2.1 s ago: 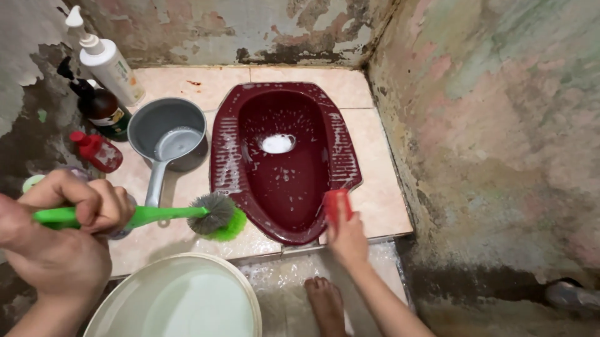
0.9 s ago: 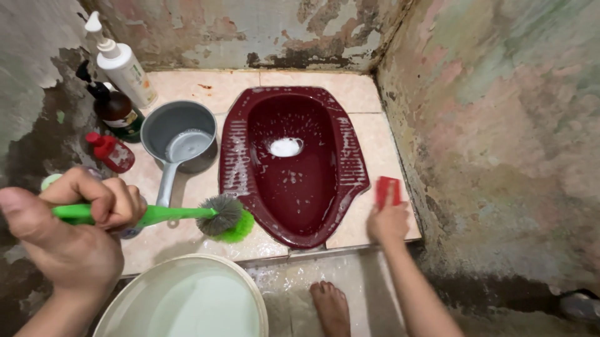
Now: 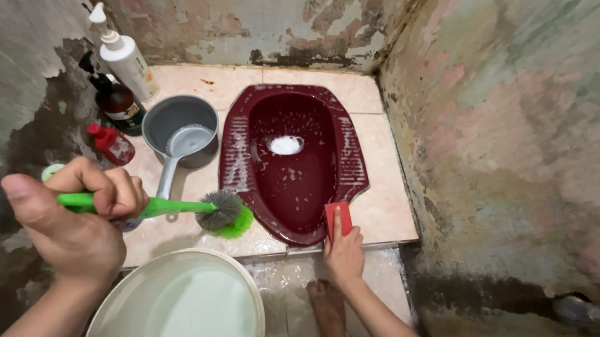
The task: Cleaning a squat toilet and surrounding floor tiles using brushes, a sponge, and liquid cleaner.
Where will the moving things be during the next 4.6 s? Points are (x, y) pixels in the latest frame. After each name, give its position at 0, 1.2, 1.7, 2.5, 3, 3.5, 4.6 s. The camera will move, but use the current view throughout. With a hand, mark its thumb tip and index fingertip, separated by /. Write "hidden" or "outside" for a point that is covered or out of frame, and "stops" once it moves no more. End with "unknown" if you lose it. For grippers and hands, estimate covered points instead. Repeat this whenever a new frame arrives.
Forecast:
red scrub brush: (338, 220) (379, 162) (333, 157) (381, 178) (398, 177) (391, 177) (386, 188)
green toilet brush: (178, 207) (162, 204) (158, 199) (170, 205) (165, 205) stops
left hand: (10, 192)/(99, 217) outside/(73, 216) outside/(92, 213) (6, 192)/(96, 214) (4, 193)/(97, 220) outside/(91, 223) outside/(87, 221)
right hand: (329, 239)/(348, 207) (367, 175)/(386, 154) (328, 177)/(338, 154) (368, 190)/(389, 168) (383, 190)/(406, 169) (373, 190)/(394, 168) (373, 200)/(393, 180)

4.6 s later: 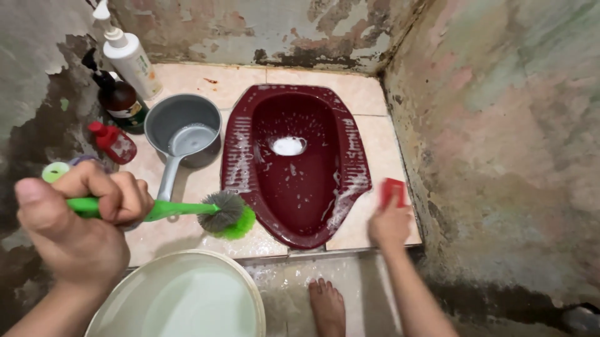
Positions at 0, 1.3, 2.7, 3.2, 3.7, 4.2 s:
red scrub brush: (393, 195) (256, 256) (219, 169) (240, 219) (250, 238) (239, 224)
green toilet brush: (180, 208) (85, 235) (27, 243) (30, 247) (24, 249) (25, 262)
left hand: (20, 191)/(104, 223) (2, 166)/(70, 206) outside/(63, 166) outside/(66, 160) outside/(53, 157) outside/(53, 155)
right hand: (380, 206)/(400, 187) (275, 278)/(248, 252) (224, 190)/(218, 161) (255, 244)/(234, 217) (268, 257)/(246, 225) (252, 246)/(237, 217)

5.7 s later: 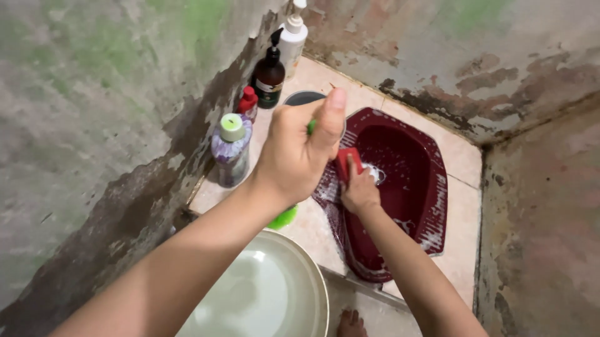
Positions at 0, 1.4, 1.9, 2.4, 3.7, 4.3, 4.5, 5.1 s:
red scrub brush: (350, 165) (397, 104) (460, 141) (391, 110) (482, 224) (481, 217) (482, 216) (471, 220)
green toilet brush: (286, 208) (320, 114) (341, 115) (417, 105) (418, 164) (432, 178) (419, 163) (412, 177)
left hand: (341, 101)/(327, 141) (285, 76)/(284, 132) (309, 42)/(300, 106) (419, 36)/(394, 82) (460, 171)/(442, 179) (452, 160)/(433, 169) (459, 168)/(441, 178) (409, 240)/(416, 190)
right hand: (340, 185)/(350, 157) (377, 118)/(398, 99) (445, 150)/(467, 140) (376, 129)/(389, 105) (456, 229)/(489, 223) (456, 224)/(483, 213) (454, 217)/(485, 209) (410, 178)/(408, 183)

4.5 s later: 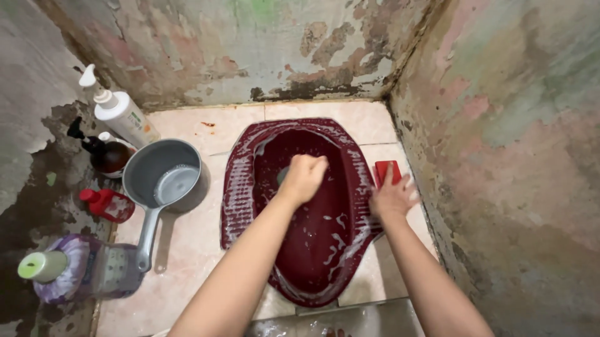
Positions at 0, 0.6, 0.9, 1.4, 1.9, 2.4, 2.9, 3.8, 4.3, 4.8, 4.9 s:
red scrub brush: (388, 177) (377, 191) stops
green toilet brush: (285, 175) (294, 187) (293, 189) (287, 186) (281, 183) (290, 186) (306, 243) (317, 245) (321, 244) (286, 180) (287, 177)
gray plastic water dipper: (164, 184) (164, 184) (164, 184) (159, 191) (181, 195) (184, 192) (191, 189) (192, 187) (195, 185) (194, 185) (192, 189)
left hand: (322, 159)/(317, 175) (286, 282)/(273, 221) outside/(190, 327) (165, 229)/(143, 230) (175, 230)/(159, 239) (182, 230)/(163, 239) (187, 227)/(169, 235) stops
right hand: (372, 188)/(394, 163) (292, 190)/(294, 195) (310, 196)/(310, 198) (302, 170)/(305, 174) (293, 162)/(296, 163) (312, 179)/(317, 181) (344, 255)/(350, 246) (348, 225)/(356, 224) (372, 245)/(386, 240) (300, 173)/(308, 170) (303, 173)/(313, 167)

